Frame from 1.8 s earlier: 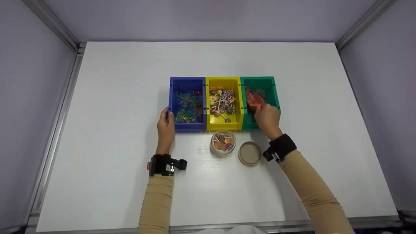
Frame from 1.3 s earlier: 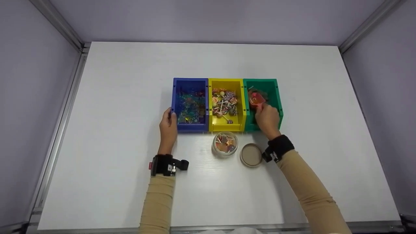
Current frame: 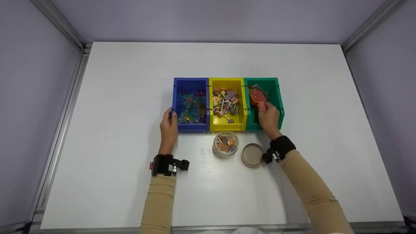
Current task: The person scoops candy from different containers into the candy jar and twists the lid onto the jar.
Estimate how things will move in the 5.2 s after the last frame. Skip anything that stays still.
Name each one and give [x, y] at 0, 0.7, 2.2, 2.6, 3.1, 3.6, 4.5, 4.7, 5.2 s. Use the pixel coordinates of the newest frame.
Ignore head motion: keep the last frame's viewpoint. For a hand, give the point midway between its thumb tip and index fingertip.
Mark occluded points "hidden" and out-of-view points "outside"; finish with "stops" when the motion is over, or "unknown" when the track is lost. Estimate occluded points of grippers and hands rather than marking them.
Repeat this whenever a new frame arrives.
red plastic scoop: [259, 98] [259, 96] [260, 97] [261, 97] [261, 98] [263, 102] [261, 111] [260, 114] [255, 120]
left hand: [175, 110] [175, 110] [175, 110] [175, 110] [175, 110] [175, 110] [175, 112] [177, 113] [198, 122]
right hand: [259, 103] [260, 103] [262, 104] [263, 105] [266, 106] [267, 110] [267, 119] [266, 122] [262, 128]

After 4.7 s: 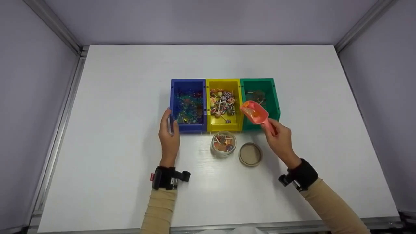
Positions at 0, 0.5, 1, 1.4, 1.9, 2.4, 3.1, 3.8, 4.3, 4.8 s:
red plastic scoop: [257, 114] [252, 120] [246, 129] [244, 138] [243, 142] [243, 143] [241, 142] [243, 143] stops
left hand: [174, 114] [195, 122] [217, 137] [223, 142] stops
right hand: [263, 121] [259, 127] [255, 135] [253, 143] [254, 147] [254, 148] [251, 147] [254, 148] stops

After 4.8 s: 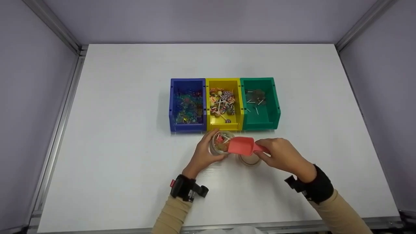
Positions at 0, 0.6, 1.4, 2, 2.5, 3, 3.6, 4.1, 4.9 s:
red plastic scoop: [243, 146] [243, 144] [260, 129] [265, 119] [259, 115] [252, 114] [257, 105] [263, 112] [266, 115]
left hand: [223, 140] [202, 127] [170, 114] stops
right hand: [255, 149] [255, 148] [271, 136] [274, 125] [267, 120] [258, 116] [261, 110] [266, 113] [274, 107]

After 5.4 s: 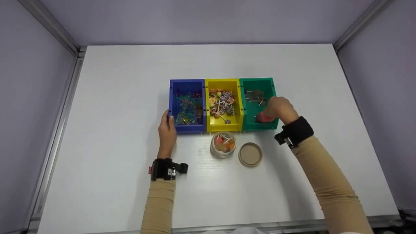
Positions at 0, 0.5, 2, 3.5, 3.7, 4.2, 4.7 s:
red plastic scoop: [264, 117] [262, 114] [260, 101] stops
right hand: [268, 114] [265, 113] [263, 104] [263, 107] stops

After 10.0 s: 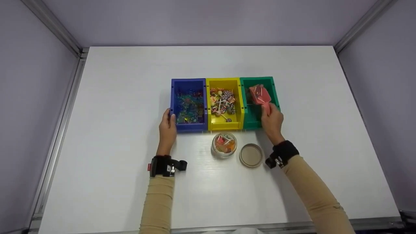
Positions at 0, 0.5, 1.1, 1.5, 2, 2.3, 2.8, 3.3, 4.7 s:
red plastic scoop: [261, 96] [261, 101] [262, 105] [263, 108] [265, 111] [264, 112] [262, 119] [256, 127] [243, 142]
left hand: [173, 111] [173, 111] [173, 111] [173, 110] [175, 118] [185, 122] [213, 133] [224, 143] [225, 139]
right hand: [264, 104] [264, 109] [267, 114] [268, 116] [269, 119] [269, 121] [268, 128] [263, 135] [252, 146]

